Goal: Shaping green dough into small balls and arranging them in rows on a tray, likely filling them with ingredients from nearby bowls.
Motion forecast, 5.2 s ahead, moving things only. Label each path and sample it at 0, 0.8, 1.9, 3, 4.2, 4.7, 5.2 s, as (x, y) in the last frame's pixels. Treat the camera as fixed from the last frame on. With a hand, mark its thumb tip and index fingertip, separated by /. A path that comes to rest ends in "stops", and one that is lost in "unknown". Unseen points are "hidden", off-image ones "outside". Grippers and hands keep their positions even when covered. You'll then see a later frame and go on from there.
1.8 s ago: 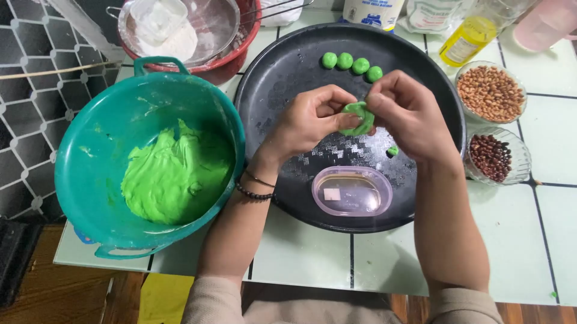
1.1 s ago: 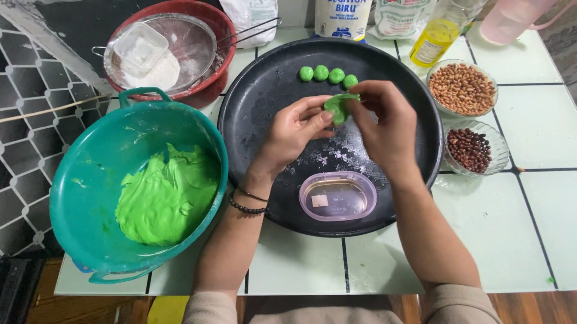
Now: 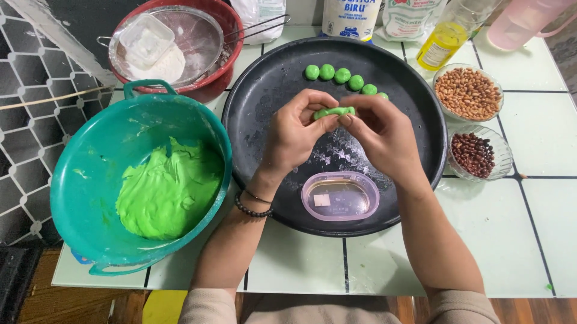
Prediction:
small piece of green dough: (334, 112) (337, 122) (341, 126) (335, 108) (337, 123) stops
left hand: (342, 118)/(335, 101) (346, 125)/(342, 114) (340, 117)/(339, 111) (335, 121)/(329, 100) (346, 122)/(341, 110) (337, 122)/(338, 106) (339, 124)/(336, 119)
right hand: (342, 118)/(343, 99) (349, 108)/(344, 98) (350, 113)/(347, 106) (338, 119)/(336, 102) (348, 110)/(345, 102) (338, 120)/(340, 99) (427, 93)/(419, 77)

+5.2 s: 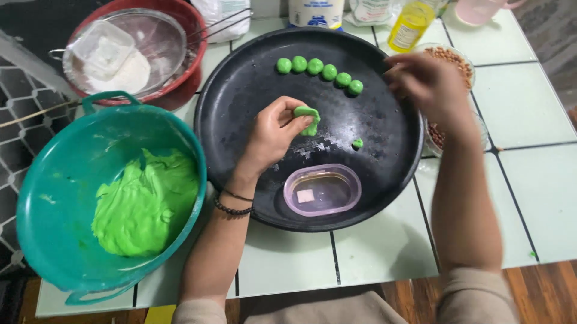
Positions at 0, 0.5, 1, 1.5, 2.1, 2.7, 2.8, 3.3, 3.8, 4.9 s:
small piece of green dough: (307, 120) (322, 129) (321, 123) (312, 116) (291, 110) (295, 111) (300, 109) (297, 110) (303, 106) (313, 95)
left hand: (311, 119)/(308, 113) (324, 130)/(326, 118) (319, 122)/(324, 109) (303, 114)/(309, 102) (287, 105)/(294, 93) (298, 108)/(299, 95) (296, 108)/(298, 95) (296, 109)/(297, 93) (295, 105)/(294, 93) (301, 118)/(299, 83)
right hand: (396, 77)/(387, 62) (443, 85)/(429, 80) (449, 74)/(434, 73) (368, 72)/(362, 66) (297, 110)/(288, 101) (306, 105)/(295, 97) (311, 97)/(302, 88) (311, 104)/(305, 96) (310, 110)/(308, 94) (321, 99)/(318, 88)

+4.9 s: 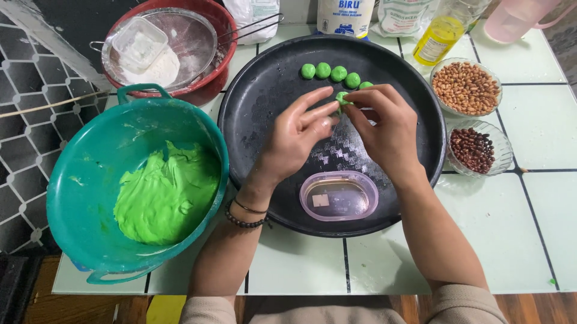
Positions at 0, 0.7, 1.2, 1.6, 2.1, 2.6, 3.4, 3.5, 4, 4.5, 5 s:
small piece of green dough: (343, 100) (342, 109) (344, 108) (342, 108) (339, 108) (341, 106) (336, 109) stops
left hand: (329, 121)/(330, 86) (337, 110)/(337, 92) (340, 116)/(345, 97) (337, 118)/(345, 91) (341, 118)/(339, 94) (345, 123)/(342, 85) (343, 123)/(342, 94) (344, 123)/(343, 95) (339, 121)/(340, 88) (336, 115)/(332, 83) (341, 124)/(337, 85)

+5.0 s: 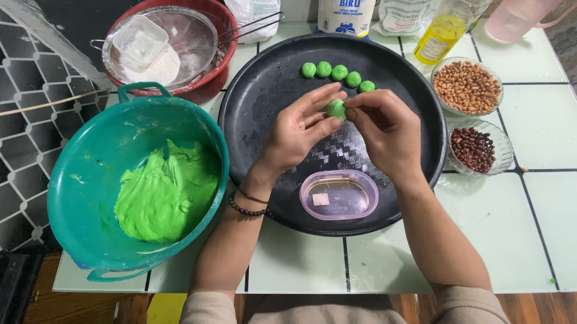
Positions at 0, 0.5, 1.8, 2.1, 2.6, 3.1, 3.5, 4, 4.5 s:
left hand: (341, 123)/(337, 84) (339, 122)/(335, 90) (339, 118)/(342, 97) (336, 118)/(337, 96) (326, 109)/(332, 97) (339, 120)/(340, 94) (341, 125)/(344, 95) (338, 118)/(339, 93) (342, 125)/(347, 95)

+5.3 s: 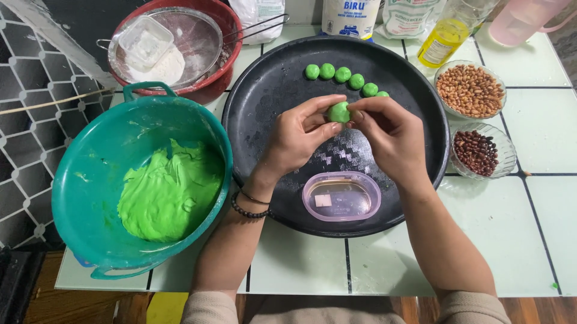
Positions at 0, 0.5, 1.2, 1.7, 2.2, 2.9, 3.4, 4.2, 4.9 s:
left hand: (346, 129)/(347, 99) (346, 132)/(349, 102) (342, 120)/(344, 98) (345, 122)/(346, 91) (339, 124)/(341, 93) (347, 125)/(344, 96) (333, 108)/(340, 89) (346, 114)/(345, 97) (320, 92)/(345, 95)
right hand: (353, 111)/(350, 103) (347, 119)/(353, 106) (352, 115)/(356, 102) (358, 110)/(358, 100) (360, 109)/(356, 101) (354, 113)/(352, 106) (363, 111)/(350, 105) (340, 122)/(342, 99) (340, 122)/(343, 97)

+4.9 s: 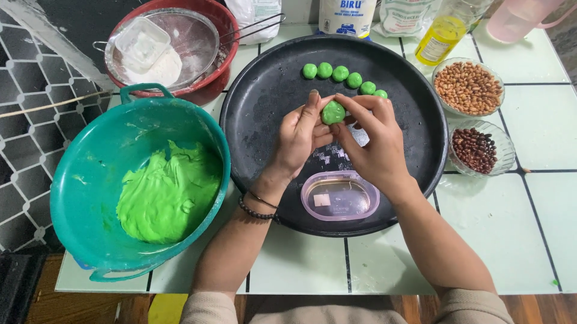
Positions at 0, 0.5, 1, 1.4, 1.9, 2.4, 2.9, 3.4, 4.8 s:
small piece of green dough: (333, 112) (339, 115) (335, 114) (334, 116) (343, 120) (336, 111) (333, 110) (314, 125) (317, 129)
left hand: (316, 91)/(342, 94) (334, 106)/(343, 95) (331, 105)/(340, 93) (333, 101)/(343, 96) (332, 106)/(347, 103) (328, 106)/(337, 94) (340, 109)/(339, 87) (295, 89)/(331, 83) (292, 90)/(336, 83)
right hand: (337, 121)/(339, 96) (355, 107)/(345, 97) (343, 118)/(342, 93) (333, 125)/(340, 92) (334, 122)/(350, 85) (345, 118)/(342, 96) (340, 119)/(341, 93) (310, 148)/(301, 124) (321, 148)/(311, 127)

